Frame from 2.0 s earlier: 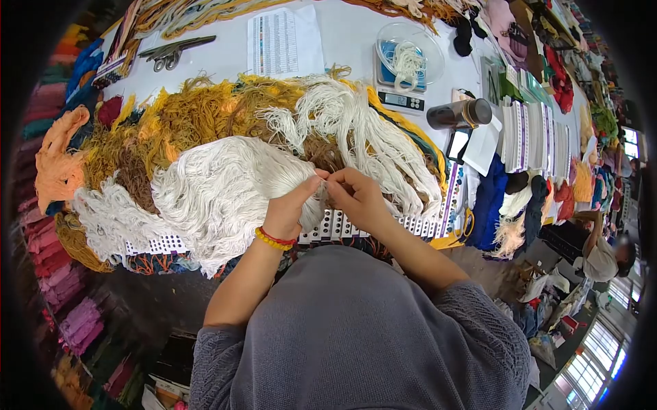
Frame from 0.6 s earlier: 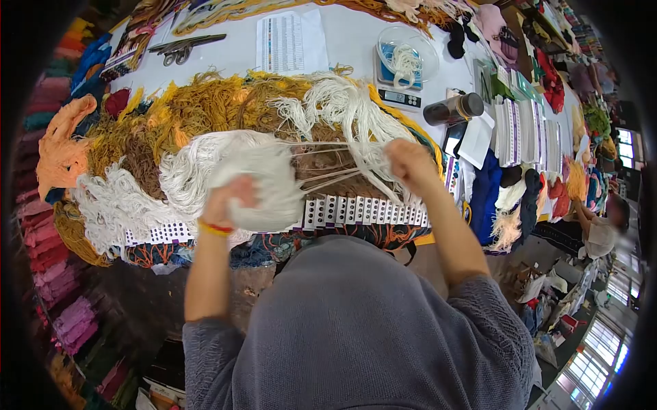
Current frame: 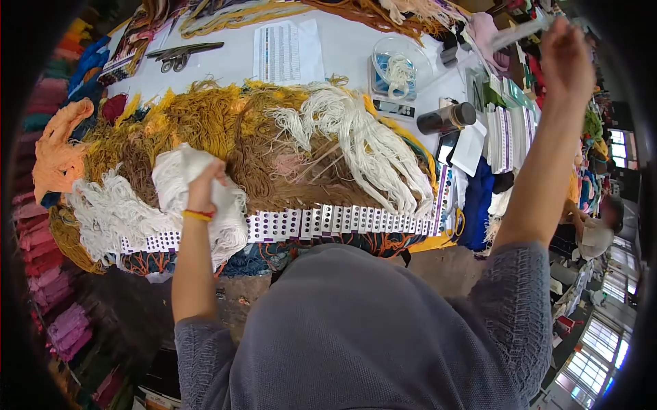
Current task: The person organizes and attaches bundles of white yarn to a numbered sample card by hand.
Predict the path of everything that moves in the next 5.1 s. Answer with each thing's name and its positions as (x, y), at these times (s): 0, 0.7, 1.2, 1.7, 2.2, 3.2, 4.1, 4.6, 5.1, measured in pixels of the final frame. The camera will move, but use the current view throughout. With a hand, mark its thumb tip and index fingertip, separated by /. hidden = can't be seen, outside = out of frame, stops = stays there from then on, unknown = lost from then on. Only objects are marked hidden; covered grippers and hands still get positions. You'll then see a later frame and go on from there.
large white yarn skein: (200, 195) (213, 172) (235, 172) (246, 160) (251, 159) (235, 236) (229, 250) (230, 241) (226, 237)
few white yarn strands: (498, 43) (417, 43) (398, 81) hidden hidden hidden hidden hidden hidden
left hand: (214, 161)/(221, 164) (251, 171)/(261, 183) (297, 184)/(305, 198) (311, 180)/(315, 190) (316, 178)/(318, 194) (304, 224)/(332, 188) (308, 247)/(330, 220) (305, 239)/(314, 218) (284, 219)/(295, 225)
right hand: (574, 33)/(566, 28) (452, 11)/(458, 12) (410, 97)/(411, 87) (404, 101)/(407, 77) (404, 97)/(403, 84) (334, 214)/(339, 210) (317, 244)/(322, 237) (326, 238)/(327, 237) (326, 228)/(327, 238)

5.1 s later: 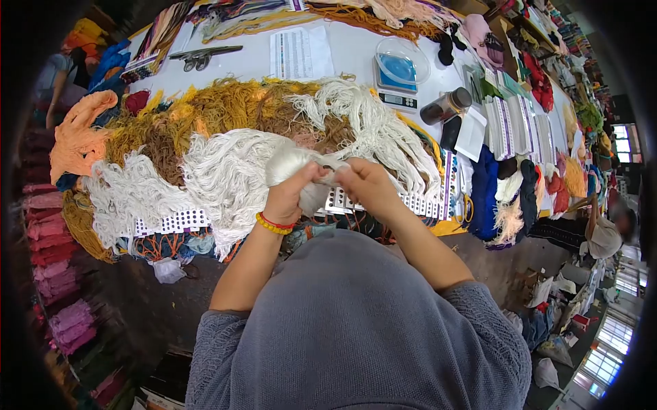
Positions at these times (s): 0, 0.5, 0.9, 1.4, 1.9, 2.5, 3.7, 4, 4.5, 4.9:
large white yarn skein: (249, 179) (192, 182) (152, 186) (240, 139) (259, 101) (261, 128) (265, 131) (259, 140) (249, 170) (242, 188)
small white yarn bundle: (333, 167) (368, 154) (460, 168) (465, 38) (427, 15) (397, 61) (397, 62) (398, 68) (352, 131) (341, 175)
left hand: (304, 163)/(314, 170) (98, 151)/(105, 157) (58, 141)/(66, 146) (293, 108)/(299, 121) (285, 93)/(290, 104) (306, 136)/(311, 142) (307, 145)/(313, 152) (307, 142)/(312, 148) (305, 151)/(327, 152) (304, 171)/(330, 168)
right hand: (342, 169)/(343, 182) (467, 139)/(470, 141) (532, 140)/(530, 149) unknown

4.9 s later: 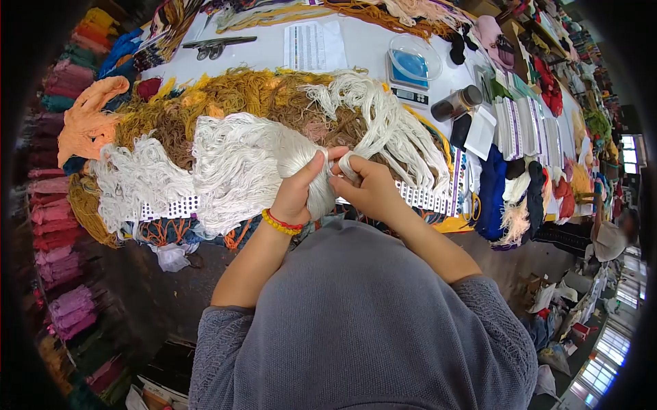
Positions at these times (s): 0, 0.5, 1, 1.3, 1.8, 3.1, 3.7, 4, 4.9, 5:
large white yarn skein: (255, 167) (253, 171) (254, 171) (255, 168) (258, 165) (224, 164) (105, 175) (134, 175) (182, 183) (182, 184)
small white yarn bundle: (354, 159) (357, 157) (360, 152) (357, 153) (413, 115) (387, 129) (485, 160) (373, 161) (314, 171) (313, 171)
left hand: (318, 153)/(344, 151) (328, 173)/(335, 157) (330, 172)/(336, 157) (332, 168)/(334, 152) (241, 152)/(252, 150) (193, 129)/(208, 115) unknown
right hand: (336, 180)/(340, 177) (340, 179)/(340, 182) (346, 175)/(343, 177) (339, 180)/(345, 178) (479, 105)/(479, 111) (430, 120)/(425, 122) (538, 152)/(534, 151) (322, 168)/(324, 171) (256, 188)/(259, 184) (255, 187)/(260, 184)

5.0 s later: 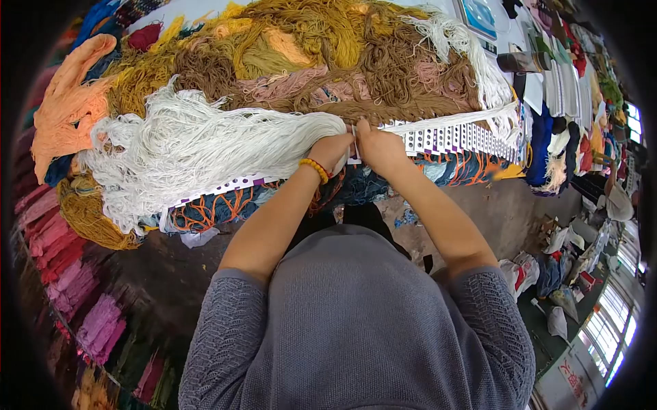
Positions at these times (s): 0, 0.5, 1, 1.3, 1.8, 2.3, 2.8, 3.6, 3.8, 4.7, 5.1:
large white yarn skein: (231, 143) (236, 145) (237, 144) (242, 142) (229, 144) (246, 142) (246, 146) (225, 146) (247, 141) (220, 145) (181, 138)
small white yarn bundle: (447, 121) (445, 121) (453, 122) (455, 123) (445, 129) (447, 127) (437, 129) (309, 131) (346, 132) (299, 129) (278, 96)
left hand: (350, 139)/(351, 145) (352, 136)/(355, 147) (352, 134)/(354, 148) (351, 138)/(349, 149) (329, 138)/(324, 147) (362, 133)/(365, 133) (347, 145)/(356, 133) (248, 122)/(253, 114) (341, 122)/(338, 124) (272, 118)/(268, 114) (147, 47)/(166, 43)
right hand: (362, 137)/(367, 132) (361, 136)/(367, 133) (360, 130)/(368, 130) (368, 143)/(376, 129) (371, 145)/(377, 128) (376, 139)/(380, 143) (363, 135)/(359, 128) (365, 135)/(362, 128) stops

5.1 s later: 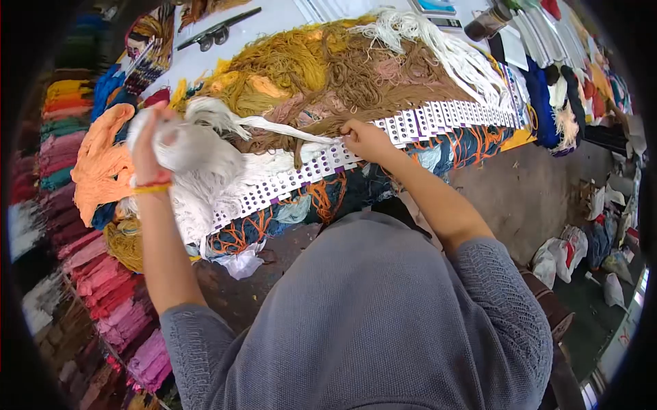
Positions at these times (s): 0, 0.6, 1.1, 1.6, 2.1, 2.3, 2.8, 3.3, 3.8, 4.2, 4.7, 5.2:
large white yarn skein: (195, 169) (205, 191) (218, 207) (226, 195) (201, 186) (178, 196) (262, 171) (267, 169) (269, 170) (260, 172) (266, 166) (261, 167)
small white yarn bundle: (272, 127) (250, 117) stops
small white yarn bundle: hidden hidden hidden (287, 156) (350, 84) (486, 93) (426, 111) (423, 111) (431, 113) (432, 123) (429, 125) (422, 128)
left hand: (158, 115)/(170, 110) (263, 178)/(270, 170) (225, 180)/(245, 159) (239, 163)/(256, 156) (128, 183)/(133, 182) (112, 175)/(118, 177) (344, 138)/(346, 150) (350, 139)/(356, 141) (352, 143)/(347, 155) (324, 149)/(322, 153) (347, 135)/(355, 139) (345, 143)/(352, 136)
right hand: (345, 141)/(346, 133) (295, 159)/(295, 151) (284, 172)/(289, 167) (304, 158)/(308, 156) (503, 74)/(504, 77) (567, 86)/(560, 83) (356, 139)/(358, 136) (361, 141)/(362, 137) (359, 142)/(365, 133) (363, 145)/(368, 132) (366, 141)/(370, 140) (356, 141)/(350, 135)

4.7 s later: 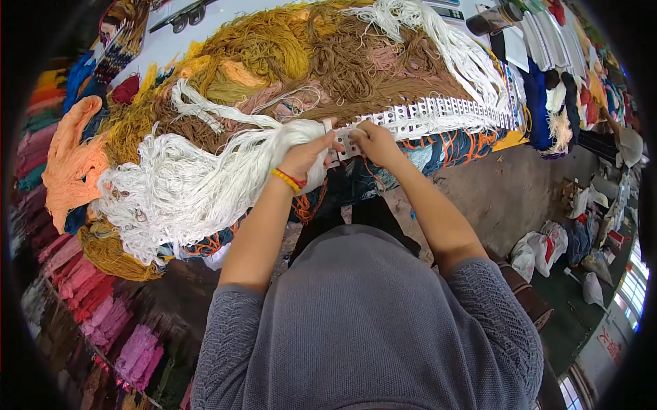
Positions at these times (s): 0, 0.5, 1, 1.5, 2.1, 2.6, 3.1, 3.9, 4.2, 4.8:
large white yarn skein: (238, 169) (233, 170) (228, 177) (219, 169) (231, 171) (195, 171) (191, 190) (195, 192) (165, 193) (238, 174)
small white yarn bundle: (426, 127) (420, 133) (327, 144) (304, 139) (342, 129) (257, 127) (234, 108) stops
small white yarn bundle: hidden hidden hidden hidden hidden hidden hidden (280, 143) (363, 90) (440, 113)
left hand: (332, 133)/(340, 137) (329, 142)/(337, 134) (287, 161)/(300, 162) (274, 135)/(278, 128) (327, 133)/(311, 139) (180, 115)/(185, 118) (190, 139)/(222, 116) (214, 155)/(236, 147) (84, 189)/(88, 192) (338, 137)/(339, 150)
right hand: (352, 139)/(356, 137) (341, 139)/(334, 131) (342, 134)/(341, 130) (342, 144)/(338, 137) (350, 133)/(354, 128) (341, 141)/(340, 127) (291, 138)/(293, 123) (302, 121)/(300, 111) (550, 83)/(544, 82) (357, 130)/(359, 125)

